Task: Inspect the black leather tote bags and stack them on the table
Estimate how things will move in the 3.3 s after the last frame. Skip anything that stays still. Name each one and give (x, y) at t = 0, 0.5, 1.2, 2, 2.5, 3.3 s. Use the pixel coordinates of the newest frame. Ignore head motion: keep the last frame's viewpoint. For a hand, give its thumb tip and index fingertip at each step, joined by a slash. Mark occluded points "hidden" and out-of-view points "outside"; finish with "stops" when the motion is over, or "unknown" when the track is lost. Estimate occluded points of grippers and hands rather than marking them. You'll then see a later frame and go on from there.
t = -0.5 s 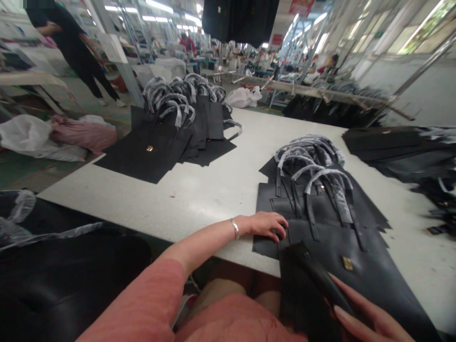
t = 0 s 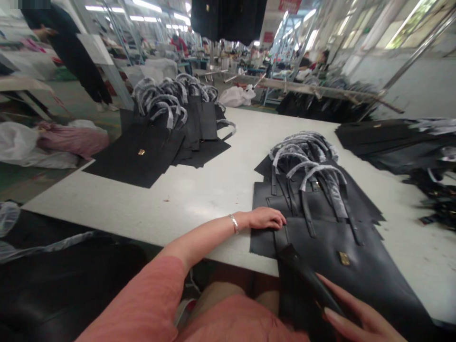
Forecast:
black vacuum nozzle with hose: hidden (308, 279) (309, 268) (305, 238) (320, 243) (346, 252)
black leather tote bag with gold clasp: (341, 271) (341, 270) (340, 270) (334, 267) (335, 271) (331, 280)
left hand: (280, 230)/(279, 233) (278, 229)/(274, 231) (275, 231)/(283, 222) (272, 216)/(282, 212) (274, 225)/(285, 221) (285, 226)/(285, 222)

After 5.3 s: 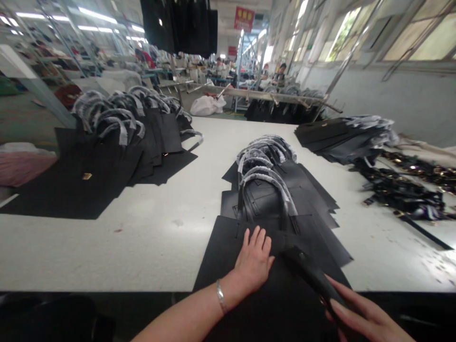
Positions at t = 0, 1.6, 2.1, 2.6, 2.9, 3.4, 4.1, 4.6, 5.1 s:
black vacuum nozzle with hose: (317, 281) hidden (298, 243) (260, 250) (247, 248) (246, 233) (298, 256) (329, 252) (316, 245)
black leather tote bag with gold clasp: (269, 280) (256, 269) (254, 270) (244, 272) (242, 271) (244, 274) (250, 276) (249, 270) (161, 228)
left hand: (274, 257)/(271, 238) (266, 247)/(256, 228) (255, 257)/(250, 237) (247, 273)/(249, 259) (247, 272)/(248, 257) (246, 269)/(246, 266) (241, 242)/(233, 211) (227, 221)/(219, 215) (264, 255)/(267, 233)

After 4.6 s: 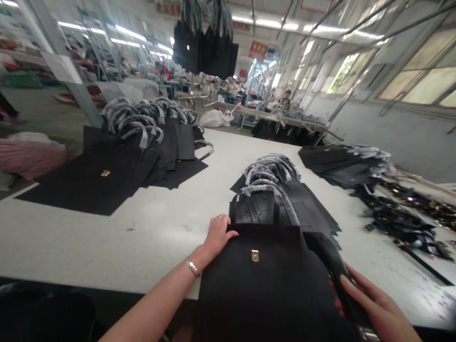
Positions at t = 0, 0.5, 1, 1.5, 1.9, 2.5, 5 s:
black vacuum nozzle with hose: (336, 271) (322, 264) (324, 246) (330, 238) (326, 258) (279, 250) (272, 267)
black leather tote bag with gold clasp: (256, 283) (174, 231) stops
black leather tote bag with gold clasp: hidden (285, 278) (284, 274) (284, 272) (284, 275) (275, 277) (280, 293)
left hand: (235, 232)/(228, 224) (272, 269)/(275, 247) (288, 293)/(290, 272) (286, 293)/(289, 272) (286, 292)/(288, 271) (284, 291)/(285, 271) (279, 302)/(275, 302)
right hand: (338, 274)/(337, 263) (320, 256)/(320, 248) (322, 241)/(323, 235) (327, 233)/(328, 229) (330, 259)/(328, 251) (278, 249)/(275, 239) (281, 276)/(277, 261)

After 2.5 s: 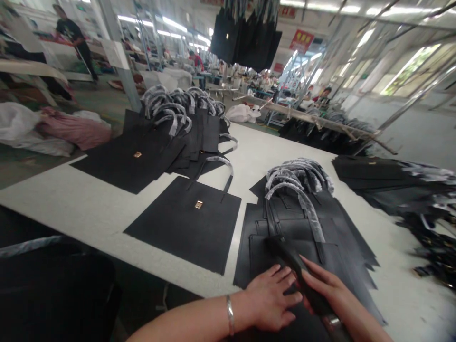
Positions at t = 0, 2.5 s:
black vacuum nozzle with hose: (299, 271) (289, 289)
black leather tote bag with gold clasp: (289, 299) (292, 318)
left hand: (299, 320)/(303, 296) (290, 329)/(285, 326)
right hand: (301, 271)/(295, 256) (301, 305)/(294, 281)

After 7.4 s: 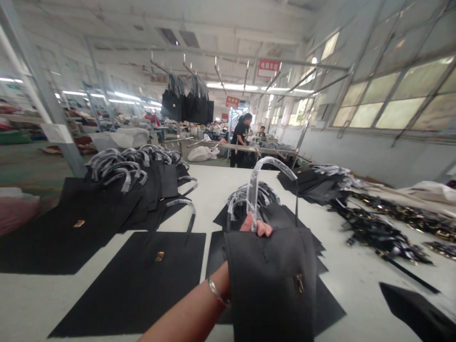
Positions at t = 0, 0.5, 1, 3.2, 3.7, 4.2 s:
black vacuum nozzle with hose: hidden (329, 323) (311, 321) hidden hidden (307, 284)
black leather tote bag with gold clasp: (274, 287) (264, 333) (265, 335) (255, 299) (149, 283) (145, 278)
left hand: (249, 212)/(260, 236) (253, 286)/(255, 275) (273, 336)/(276, 313) (238, 278)/(229, 270) (191, 226)/(190, 218) (269, 273)/(258, 247)

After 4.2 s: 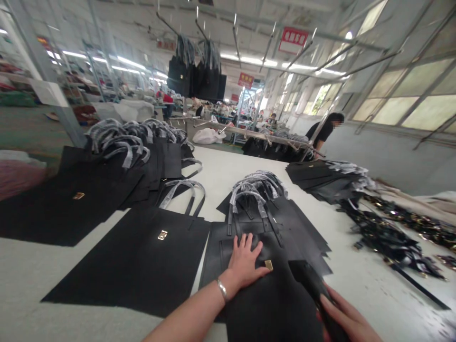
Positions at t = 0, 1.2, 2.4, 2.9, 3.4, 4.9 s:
black vacuum nozzle with hose: (315, 291) (315, 267) (318, 256) (302, 274) (308, 269) (274, 273)
right hand: (318, 292)/(317, 282) (309, 252)/(308, 252) (310, 246)/(309, 242) (299, 267)/(298, 262) (305, 263)/(307, 255) (271, 273)/(274, 261)

